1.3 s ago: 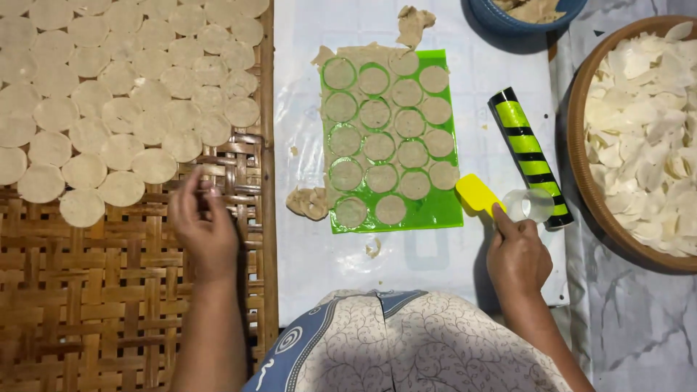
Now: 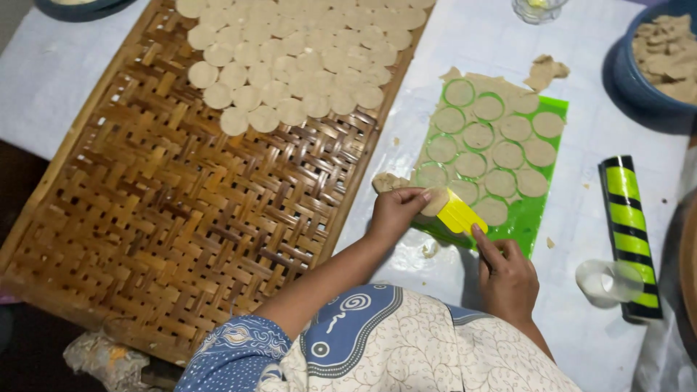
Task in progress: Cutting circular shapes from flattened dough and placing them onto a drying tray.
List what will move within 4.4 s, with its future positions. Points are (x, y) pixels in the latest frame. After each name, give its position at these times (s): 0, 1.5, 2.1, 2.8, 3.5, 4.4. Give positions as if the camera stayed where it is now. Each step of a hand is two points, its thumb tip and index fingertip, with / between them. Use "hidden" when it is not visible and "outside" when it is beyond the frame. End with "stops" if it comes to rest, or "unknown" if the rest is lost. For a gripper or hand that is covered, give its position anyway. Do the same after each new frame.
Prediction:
yellow spatula: (462, 217) (506, 203) (549, 214) (492, 202) (444, 199) (509, 191)
round dough disc: (433, 201) (191, 114) (205, 116) stops
round dough disc: (531, 182) (531, 182) (531, 182) (464, 179) (360, 145) (360, 115)
left hand: (428, 199)/(428, 193) (174, 115)/(172, 116) (173, 110)/(173, 113) (411, 168)/(419, 169) (363, 147)/(364, 143) (356, 109)/(351, 107)
right hand: (483, 251)/(473, 228) (520, 243)/(518, 221) (552, 234)/(559, 231) (509, 230)/(505, 208) (471, 239)/(457, 211) (524, 231)/(521, 206)

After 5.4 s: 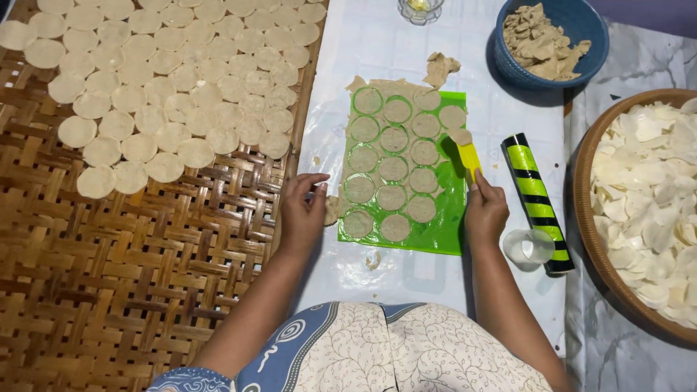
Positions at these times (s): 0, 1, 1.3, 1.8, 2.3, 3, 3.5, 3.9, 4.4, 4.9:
yellow spatula: (469, 157) (377, 203) (386, 203) (467, 151) (466, 136) (371, 199) (368, 193) (386, 193) (466, 167) (454, 164)
round dough disc: (460, 136) (262, 165) (250, 157) stops
round dough disc: (452, 117) (452, 117) (452, 117) (452, 117) (452, 117) (345, 192) (254, 180) (228, 166) (220, 167) (220, 167)
left hand: (328, 190)/(332, 181) (258, 168)/(261, 160) (245, 156)/(245, 159) (233, 158)/(229, 150) (257, 172)/(254, 157) (337, 182)/(342, 185) (249, 180)/(251, 174) (224, 166)/(219, 156) (212, 158)/(203, 163) (264, 196)/(268, 197)
right hand: (475, 189)/(479, 172) (408, 233)/(392, 212) (418, 234)/(402, 213) (478, 179)/(474, 162) (479, 155)/(471, 147) (400, 217)/(384, 203) (399, 222)/(385, 203) (420, 224)/(403, 204) (482, 198)/(476, 180) (477, 191)/(465, 175)

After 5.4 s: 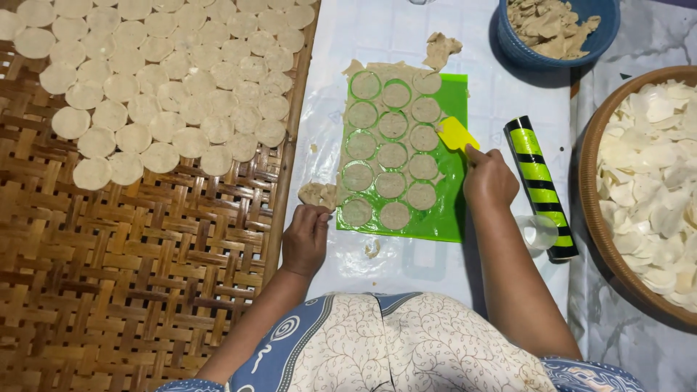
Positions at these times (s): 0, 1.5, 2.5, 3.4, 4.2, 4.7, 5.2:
yellow spatula: (458, 137) (481, 156) (475, 190) (472, 203) (443, 189) (408, 188) (379, 203)
round dough disc: (423, 167) (423, 167) (423, 167) (423, 167) (423, 167) (377, 175) (334, 192)
left hand: (323, 215)/(328, 218) (320, 214)/(326, 217) (323, 215)/(328, 219) (323, 215)/(328, 219) (323, 213)/(328, 217) (322, 182)/(354, 190) (326, 188)/(325, 183)
right hand: (472, 167)/(467, 150) (491, 182)/(489, 192) (497, 220)/(493, 202) (497, 239)/(486, 222) (464, 215)/(461, 215) (436, 216)/(430, 212) (411, 229)/(404, 221)

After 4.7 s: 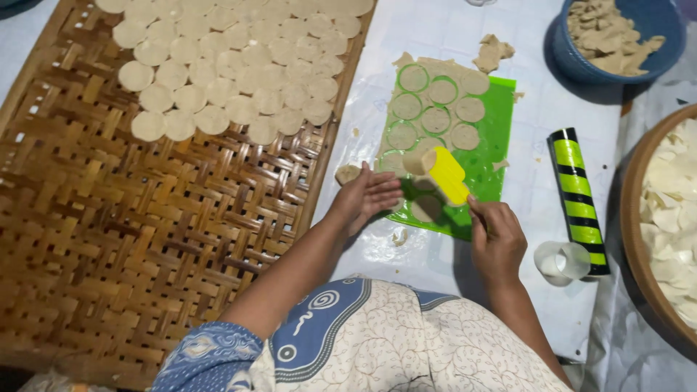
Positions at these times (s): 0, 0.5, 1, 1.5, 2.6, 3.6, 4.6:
yellow spatula: (449, 177) (416, 190) (426, 191) (464, 183) (480, 150) (411, 187) (491, 140)
round dough disc: (420, 160) (374, 172) (330, 138) (313, 132) stops
round dough disc: (465, 136) (465, 136) (465, 136) (465, 136) (466, 127) (301, 156) (287, 146)
left hand: (362, 161)/(391, 174) (364, 168)/(363, 163) (323, 138)/(323, 131) (302, 133)/(299, 132) (364, 163)/(371, 160) (295, 154)/(295, 147) (265, 140)/(261, 137)
right hand: (473, 209)/(469, 204) (444, 220)/(438, 211) (452, 222)/(448, 213) (486, 216)/(483, 209) (495, 185)/(492, 177) (437, 215)/(434, 206) (506, 164)/(503, 165)

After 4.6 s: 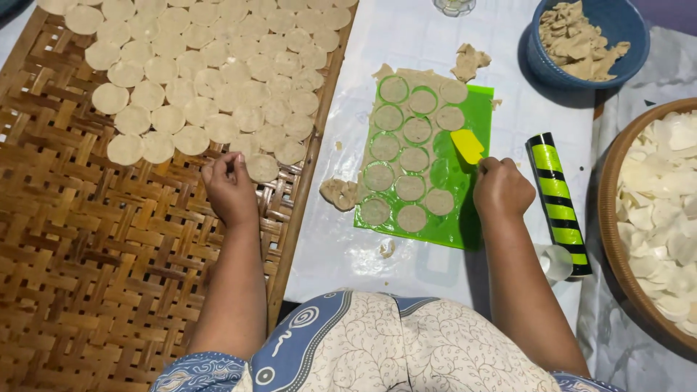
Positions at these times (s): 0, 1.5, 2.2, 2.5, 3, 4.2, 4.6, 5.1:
yellow spatula: (469, 147) (375, 192) (470, 130) (468, 123) (477, 106) (374, 187) (428, 167) (456, 168)
round dough disc: (450, 118) (241, 174) stops
round dough disc: (453, 93) (453, 93) (453, 93) (453, 93) (469, 77) (226, 150) (219, 149) (219, 149)
left hand: (244, 160)/(240, 158) (237, 170)/(237, 167) (237, 171)/(230, 162) (226, 175)/(217, 166) (226, 168)/(223, 158) (226, 148)/(225, 145) (211, 150)/(207, 145) (222, 155)/(219, 140)
right hand: (485, 170)/(482, 172) (404, 217)/(399, 207) (473, 153)/(468, 149) (485, 137)/(479, 136) (487, 136)/(487, 128) (403, 209)/(399, 202) (449, 198)/(447, 189) (472, 194)/(470, 194)

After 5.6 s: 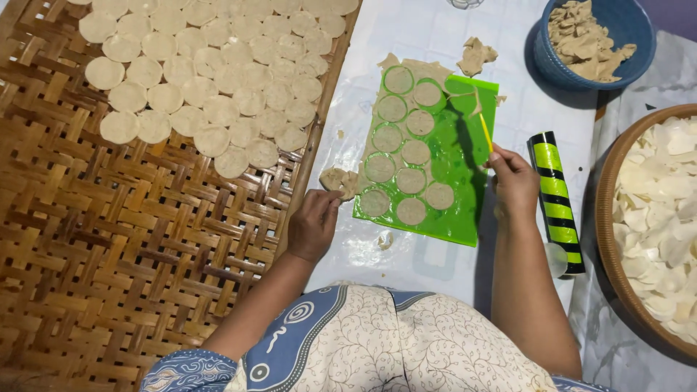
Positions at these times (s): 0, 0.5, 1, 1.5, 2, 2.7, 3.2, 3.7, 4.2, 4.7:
yellow spatula: (485, 131) (459, 104) (457, 69) (476, 126) (452, 149) (440, 146) (397, 168) (353, 192) (370, 188) (463, 173)
round dough disc: (419, 122) (419, 122) (419, 122) (419, 122) (419, 122) (419, 122) (368, 155) (290, 177) (207, 167) (196, 167)
thin dough trimming: (470, 100) (448, 86) (437, 41) (456, 72) stops
left hand: (336, 203)/(341, 197) (340, 202)/(344, 198) (339, 204)/(343, 200) (338, 205)/(342, 201) (339, 206)/(343, 202) (339, 205)/(343, 201) (321, 175)/(339, 175) (289, 179)/(289, 172) (203, 164)/(205, 160) (182, 164)/(168, 148)
right hand: (492, 157)/(495, 148) (469, 122)/(467, 129) (469, 86)/(468, 81) (494, 150)/(488, 150) (477, 172)/(469, 168) (463, 165)/(455, 163) (426, 195)/(417, 184) (392, 216)/(376, 203) (406, 214)/(396, 199) (486, 197)/(478, 190)

